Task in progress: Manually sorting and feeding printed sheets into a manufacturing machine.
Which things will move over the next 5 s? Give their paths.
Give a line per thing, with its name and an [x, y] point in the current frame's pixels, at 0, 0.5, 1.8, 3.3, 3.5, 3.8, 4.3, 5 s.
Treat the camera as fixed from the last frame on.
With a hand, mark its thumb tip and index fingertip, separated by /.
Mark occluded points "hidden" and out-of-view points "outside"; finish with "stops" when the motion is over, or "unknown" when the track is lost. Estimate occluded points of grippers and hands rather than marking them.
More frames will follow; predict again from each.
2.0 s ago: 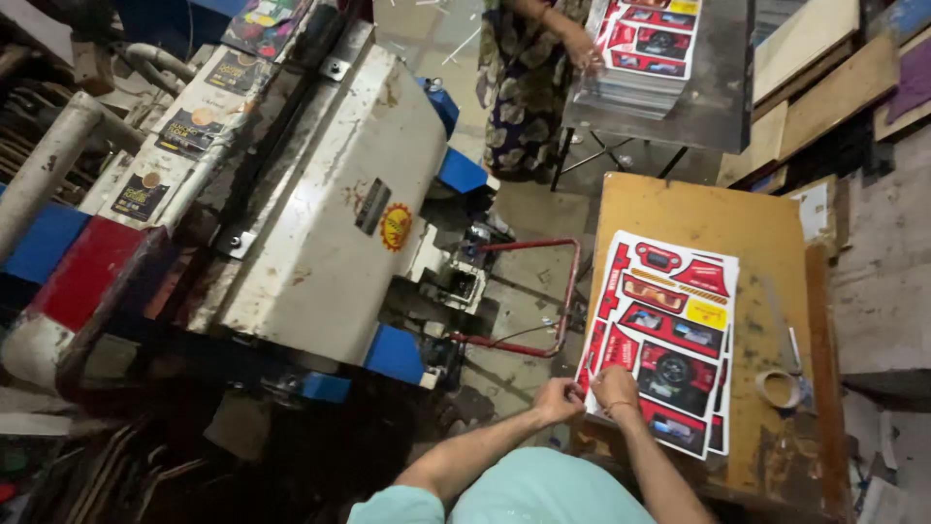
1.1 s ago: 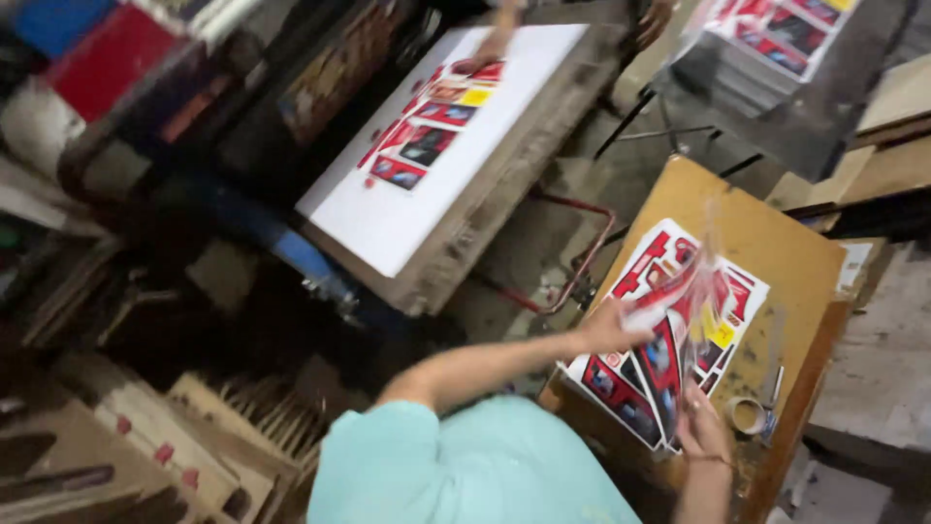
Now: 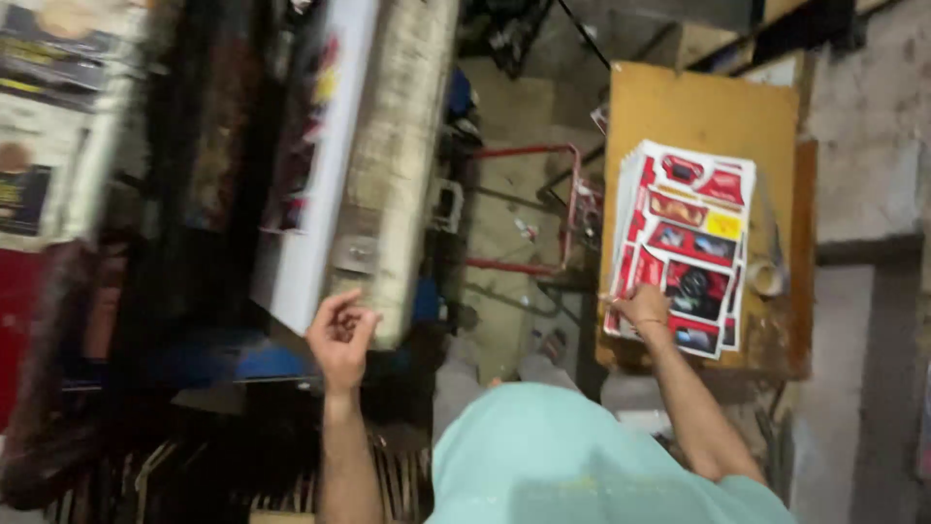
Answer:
red printed sticker sheet: [689, 247] [694, 254] [396, 178] hidden hidden outside stops
red printed sticker sheet: hidden hidden [634, 236] [677, 238] [669, 242] [502, 131] [397, 167] hidden
left hand: [374, 306]/[361, 289] [606, 339]/[603, 317] [354, 248]/[341, 251] [672, 273]/[656, 257] [664, 268]/[650, 240] [444, 238]/[435, 225] [352, 233]/[344, 236] [439, 265]/[433, 259]
right hand: [608, 291]/[627, 296] [623, 309]/[629, 311] [459, 236]/[462, 220] unknown

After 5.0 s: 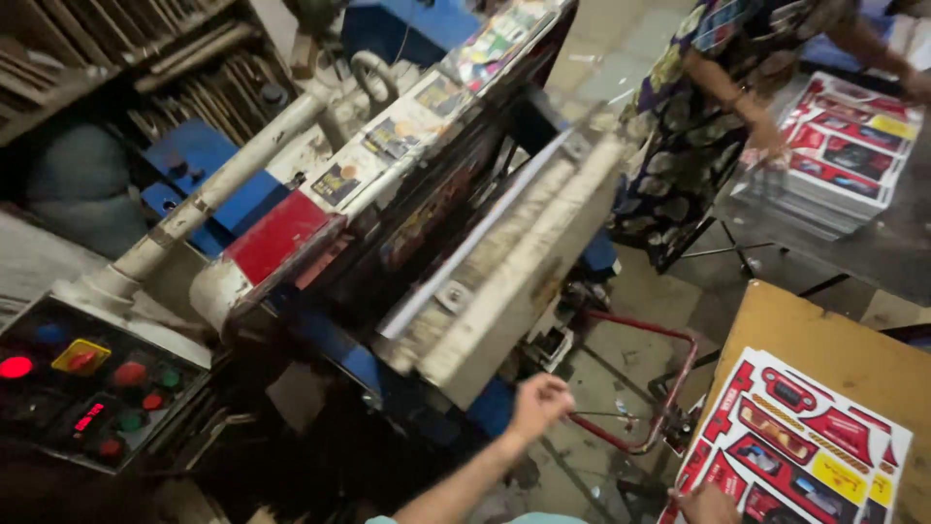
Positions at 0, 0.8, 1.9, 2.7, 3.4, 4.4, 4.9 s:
red printed sticker sheet: [793, 451] [781, 479] [742, 444] [743, 442] [819, 438] [554, 231] [827, 111]
left hand: [568, 397]/[565, 389] [687, 503]/[675, 494] outside [633, 467]/[631, 459] [781, 454]/[770, 442] [507, 284]/[498, 286] [513, 308]/[511, 303]
right hand: [668, 491]/[694, 498] [677, 466]/[679, 477] [542, 439]/[505, 398] unknown

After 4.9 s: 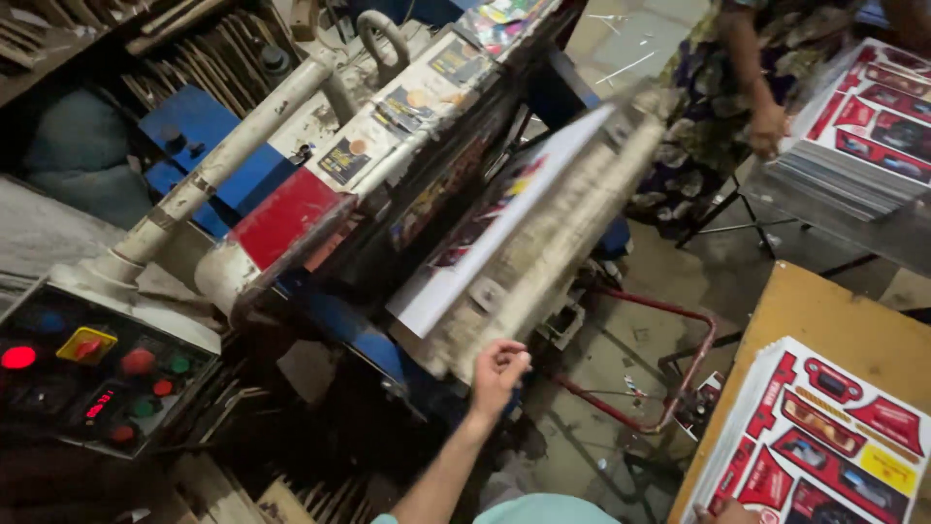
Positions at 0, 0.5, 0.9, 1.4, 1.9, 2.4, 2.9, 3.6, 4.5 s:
red printed sticker sheet: [829, 451] [808, 467] [844, 473] [638, 255] [568, 257] [815, 116] stops
red printed sticker sheet: hidden hidden hidden [821, 455] [821, 455] [821, 455] [803, 441] [797, 424] [552, 246]
left hand: [522, 357]/[519, 348] outside outside/[810, 510] [544, 330]/[539, 326] [499, 293]/[492, 291] [487, 318]/[484, 306] [695, 499]/[690, 479] [786, 463]/[776, 430] [490, 287]/[482, 288]
right hand: [690, 505]/[720, 509] [707, 490]/[707, 491] outside [665, 382]/[671, 358] [594, 338]/[601, 329] [693, 493]/[721, 516] [702, 471]/[706, 475] [819, 510]/[830, 519] [594, 309]/[597, 300]

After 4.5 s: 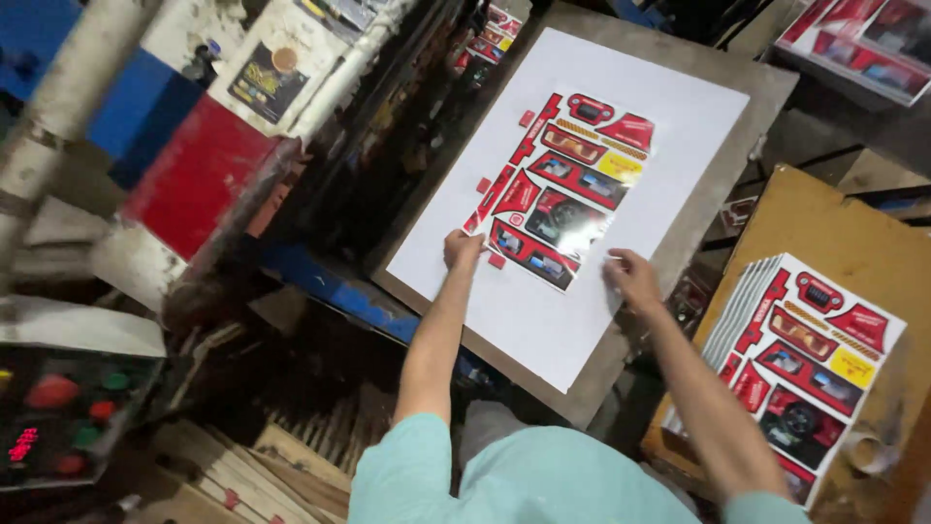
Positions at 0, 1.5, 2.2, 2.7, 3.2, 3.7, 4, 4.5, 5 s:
red printed sticker sheet: [560, 189] hidden outside outside outside outside outside outside hidden
red printed sticker sheet: [803, 371] [775, 333] [558, 165] outside stops
red printed sticker sheet: hidden [781, 347] [781, 347] [781, 347] [759, 348] [752, 328] [741, 293] [576, 156] [556, 142]
left hand: [486, 237]/[476, 237] [752, 396]/[744, 359] [487, 210]/[473, 208] [475, 237]/[469, 228] [679, 375]/[681, 363] [751, 401]/[740, 380] [746, 368]/[745, 340] [505, 214]/[498, 209] [468, 196]/[458, 193]
right hand: [607, 264]/[609, 251] [766, 411]/[755, 384] [582, 249]/[591, 229] [705, 350]/[728, 354] [693, 386]/[703, 390] [773, 410]/[773, 406] [755, 377]/[740, 368] [598, 242]/[607, 228] [635, 231]/[641, 213]

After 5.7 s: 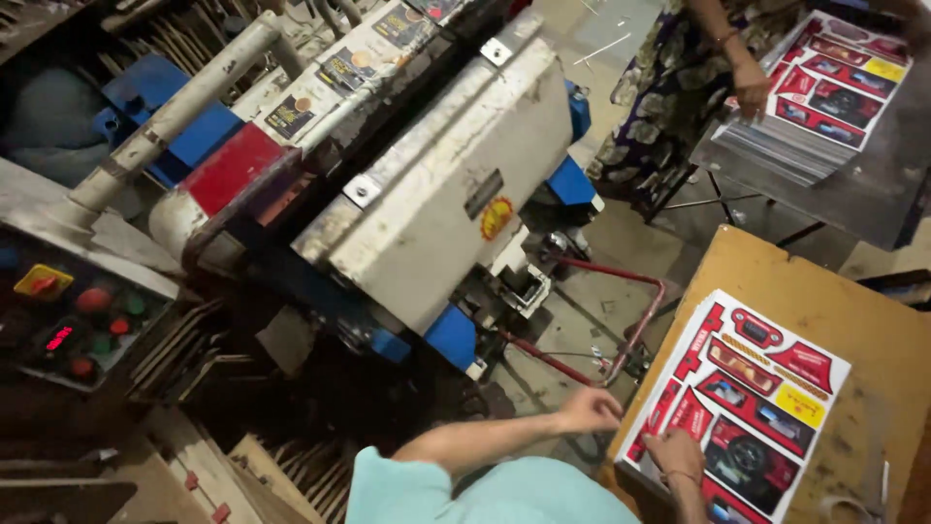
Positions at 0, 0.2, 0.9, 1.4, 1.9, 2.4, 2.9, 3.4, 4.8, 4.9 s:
red printed sticker sheet: [745, 408] [728, 404] [640, 247] [519, 222] [489, 193] hidden hidden hidden hidden hidden
red printed sticker sheet: hidden hidden [730, 380] [730, 380] [730, 380] [730, 380] [713, 379] [624, 213] hidden hidden
left hand: [618, 424]/[620, 413] [666, 510]/[671, 496] [550, 309]/[542, 291] [455, 249]/[448, 249] [424, 246]/[415, 243] [567, 348]/[564, 339] [665, 408]/[653, 385] [547, 281]/[543, 262] [541, 310]/[542, 304] [588, 363]/[589, 356]
right hand: [643, 436]/[658, 443] [656, 433]/[659, 434] [654, 367]/[654, 344] [542, 283]/[551, 273] [597, 302]/[604, 301] [638, 426]/[652, 434] [699, 448]/[722, 448] [638, 342]/[642, 320] [629, 411]/[647, 417] [642, 411]/[650, 416]

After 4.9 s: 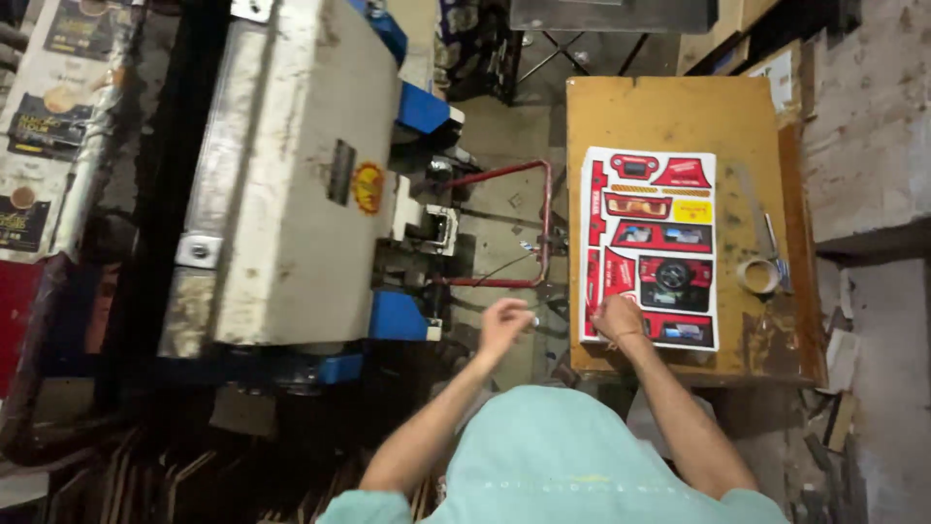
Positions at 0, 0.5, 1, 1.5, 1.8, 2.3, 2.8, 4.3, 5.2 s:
red printed sticker sheet: [652, 247] [650, 248] [495, 269] [348, 186] [340, 196] hidden hidden hidden hidden
red printed sticker sheet: hidden hidden [651, 235] [651, 235] [651, 235] [651, 235] [634, 231] [395, 181] hidden
red printed sticker sheet: hidden hidden hidden hidden hidden hidden hidden [611, 231] [656, 228]
left hand: [529, 315]/[527, 306] [620, 302]/[612, 288] [486, 308]/[486, 285] [340, 263]/[334, 260] [335, 268]/[331, 268] [360, 299]/[351, 286] [608, 340]/[600, 314] [338, 265]/[334, 264] [582, 321]/[576, 309]
right hand: [593, 317]/[601, 316] [673, 308]/[680, 297] [567, 316]/[562, 300] [432, 253]/[440, 236] [426, 248]/[421, 239] [579, 302]/[608, 296] [586, 301]/[598, 302] [444, 226]/[442, 215] [580, 306]/[604, 301]

